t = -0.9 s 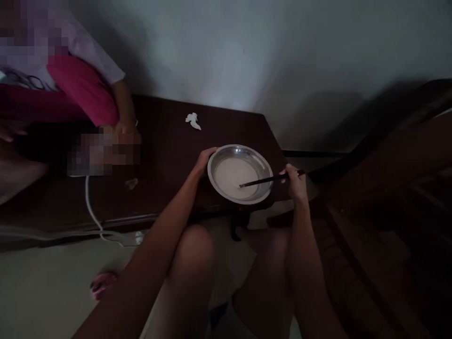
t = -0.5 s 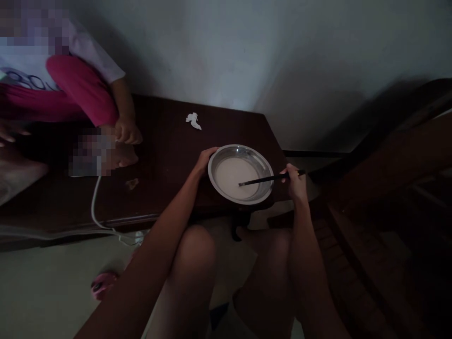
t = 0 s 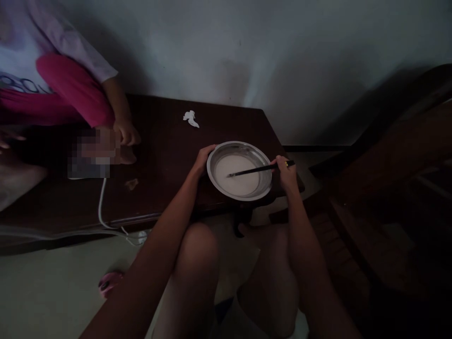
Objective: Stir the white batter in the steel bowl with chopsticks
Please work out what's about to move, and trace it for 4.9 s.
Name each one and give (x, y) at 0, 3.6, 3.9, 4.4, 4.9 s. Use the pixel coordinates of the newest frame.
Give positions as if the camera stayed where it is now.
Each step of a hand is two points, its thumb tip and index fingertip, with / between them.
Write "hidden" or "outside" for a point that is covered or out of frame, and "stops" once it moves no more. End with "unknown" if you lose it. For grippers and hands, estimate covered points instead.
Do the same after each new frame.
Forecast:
pair of black chopsticks: (261, 169) (260, 162) (258, 165) (271, 161) (268, 167)
left hand: (218, 147)/(222, 150) (209, 146)/(211, 150) stops
right hand: (280, 156)/(273, 166) (279, 151)/(271, 162) (275, 153)/(269, 163) (286, 148)/(277, 160) (284, 148)/(277, 162)

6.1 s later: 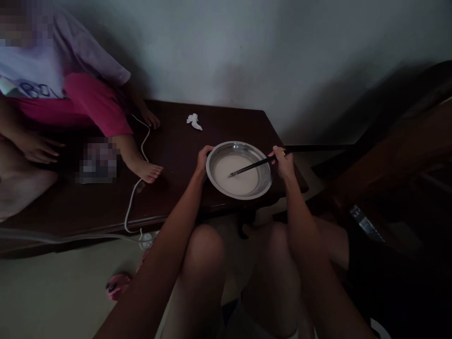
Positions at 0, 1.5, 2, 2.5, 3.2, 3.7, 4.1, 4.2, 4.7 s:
pair of black chopsticks: (260, 163) (261, 164) (261, 169) (262, 164) (263, 164) (260, 168) (261, 165) (269, 164) (267, 169)

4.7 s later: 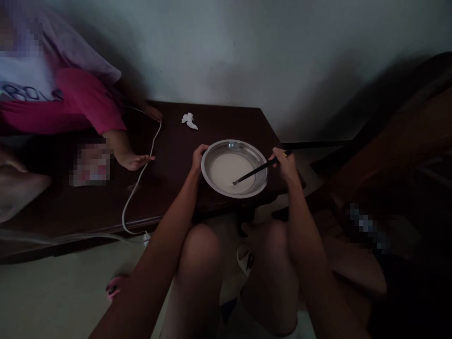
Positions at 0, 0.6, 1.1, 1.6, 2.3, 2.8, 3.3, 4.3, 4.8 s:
pair of black chopsticks: (263, 167) (259, 160) (260, 168) (254, 161) (256, 159) (264, 165) (258, 168) stops

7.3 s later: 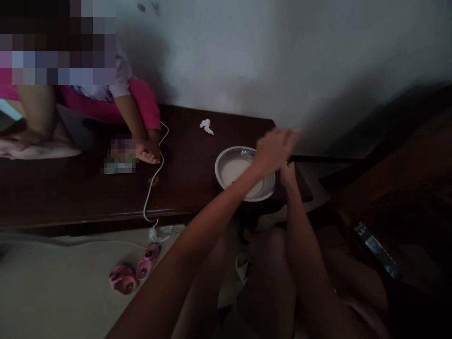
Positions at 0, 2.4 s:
left hand: (297, 133)/(296, 145) (221, 151)/(225, 162)

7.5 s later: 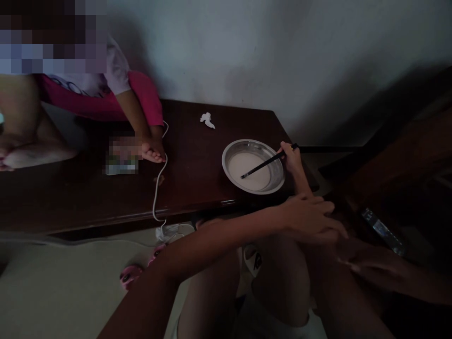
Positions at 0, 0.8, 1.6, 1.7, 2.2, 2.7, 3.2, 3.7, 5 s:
pair of black chopsticks: (270, 161) (297, 147) (270, 160) (272, 156) (277, 163) (272, 158) (272, 165) (269, 157) (271, 163)
left hand: (341, 235)/(349, 235) (275, 122)/(285, 128) (230, 145)/(233, 148) stops

